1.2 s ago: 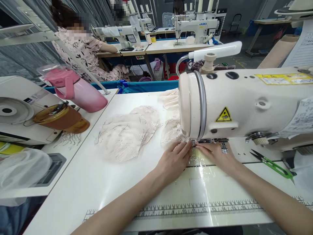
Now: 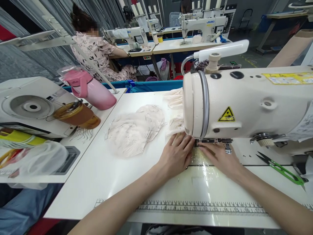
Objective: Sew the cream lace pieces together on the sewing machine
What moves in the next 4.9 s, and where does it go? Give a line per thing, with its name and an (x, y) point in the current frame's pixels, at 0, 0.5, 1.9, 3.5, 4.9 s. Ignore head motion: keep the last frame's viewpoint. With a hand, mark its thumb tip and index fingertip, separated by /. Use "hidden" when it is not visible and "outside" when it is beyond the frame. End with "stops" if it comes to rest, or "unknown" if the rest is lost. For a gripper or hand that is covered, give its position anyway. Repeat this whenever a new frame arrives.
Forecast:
cream lace piece: (127, 136) (127, 136) (114, 146) (189, 168) (187, 155)
left hand: (192, 152)/(194, 141) (168, 143)/(168, 143) (95, 139)/(97, 141) (199, 159)/(200, 146) (183, 173)/(185, 172)
right hand: (202, 150)/(198, 143) (206, 152)/(203, 147) (208, 148)/(203, 143) (208, 145)/(200, 140) (210, 159)/(204, 162)

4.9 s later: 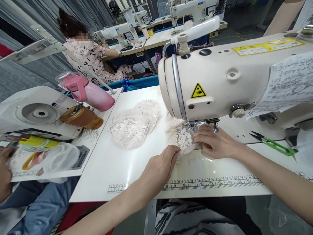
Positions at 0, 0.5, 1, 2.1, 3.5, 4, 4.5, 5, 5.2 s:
cream lace piece: (182, 140) (184, 139) (182, 138) (183, 136) (180, 133) (180, 132) (180, 131) stops
left hand: (176, 154)/(179, 154) (187, 146)/(186, 153) (182, 144)/(185, 148) (190, 146)/(195, 138) (184, 144)/(190, 133) (187, 145)/(193, 133) (186, 142)/(191, 137) (182, 141)/(187, 137) (183, 142)/(189, 134)
right hand: (203, 142)/(197, 145) (198, 145)/(196, 146) (197, 146)/(192, 146) (200, 137)/(196, 136) unknown

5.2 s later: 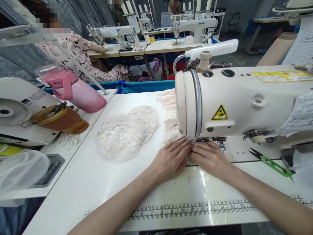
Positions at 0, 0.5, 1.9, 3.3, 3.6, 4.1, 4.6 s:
cream lace piece: (179, 142) (178, 141) (179, 139) (177, 136) (175, 134) (175, 134) (175, 132)
left hand: (184, 157)/(191, 148) (184, 158)/(190, 147) (188, 159)/(195, 149) (182, 153)/(186, 143) (186, 154)/(190, 143) (189, 155)/(193, 146) (189, 153)/(190, 143)
right hand: (196, 154)/(191, 156) (196, 154)/(192, 156) (208, 146)/(198, 148) (205, 147)/(194, 147) (208, 147)/(195, 144) (199, 151)/(194, 145) (194, 153)/(192, 145)

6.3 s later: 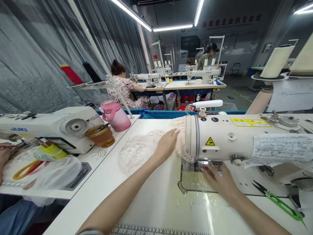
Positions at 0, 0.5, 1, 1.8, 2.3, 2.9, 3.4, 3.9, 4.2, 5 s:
cream lace piece: (135, 154) (136, 154) (137, 158) (187, 194) (187, 186) (188, 184) (190, 182) (187, 173) (191, 170) (191, 170)
right hand: (205, 168)/(202, 166) (205, 167)/(202, 167) (205, 169)/(202, 170) (206, 181)/(194, 179) (208, 174)/(200, 174) (207, 175)/(197, 170) (207, 174)/(198, 171) (206, 178)/(197, 174) (203, 179)/(198, 178) (202, 177)/(195, 179)

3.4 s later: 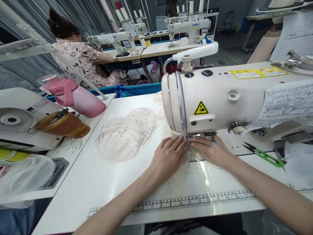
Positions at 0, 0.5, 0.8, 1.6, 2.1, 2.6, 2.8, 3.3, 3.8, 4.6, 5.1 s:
cream lace piece: (182, 157) (176, 150) (180, 145) (180, 144) (181, 145) (182, 145) (181, 145) (176, 142) (174, 140) (174, 139) (173, 136)
left hand: (184, 150)/(188, 141) (162, 167)/(168, 164) (179, 151)/(181, 150) (179, 153)/(188, 144) (181, 154)/(188, 143) (185, 153)/(189, 141) (186, 152)/(189, 141) (179, 151)/(186, 144) (178, 151)/(185, 143) (184, 154)/(187, 142) (184, 151)/(187, 141)
right hand: (199, 146)/(189, 144) (198, 150)/(189, 147) (195, 151)/(189, 152) (194, 150)/(187, 153) (195, 149)/(190, 150) (196, 146)/(192, 146) (197, 145)/(192, 144) (194, 149)/(188, 149) (194, 149)/(188, 150) (195, 145)/(191, 144) (197, 145)/(190, 141)

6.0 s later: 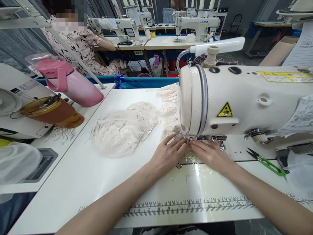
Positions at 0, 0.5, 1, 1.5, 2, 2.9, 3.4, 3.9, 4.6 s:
cream lace piece: (178, 135) (179, 143) (179, 144) (180, 142) (178, 140) (178, 138) (176, 135) (175, 133) (174, 129)
left hand: (182, 148)/(187, 146) (182, 152)/(182, 156) (185, 161)/(191, 145) (178, 155)/(189, 143) (184, 158)/(189, 143) (189, 159)/(194, 147) (185, 152)/(187, 148) (184, 148)/(186, 146) (185, 152)/(191, 144)
right hand: (197, 148)/(191, 147) (191, 160)/(188, 160) (191, 163)/(188, 166) (188, 161)/(186, 164) (194, 158)/(190, 160) (204, 148)/(196, 147) unknown

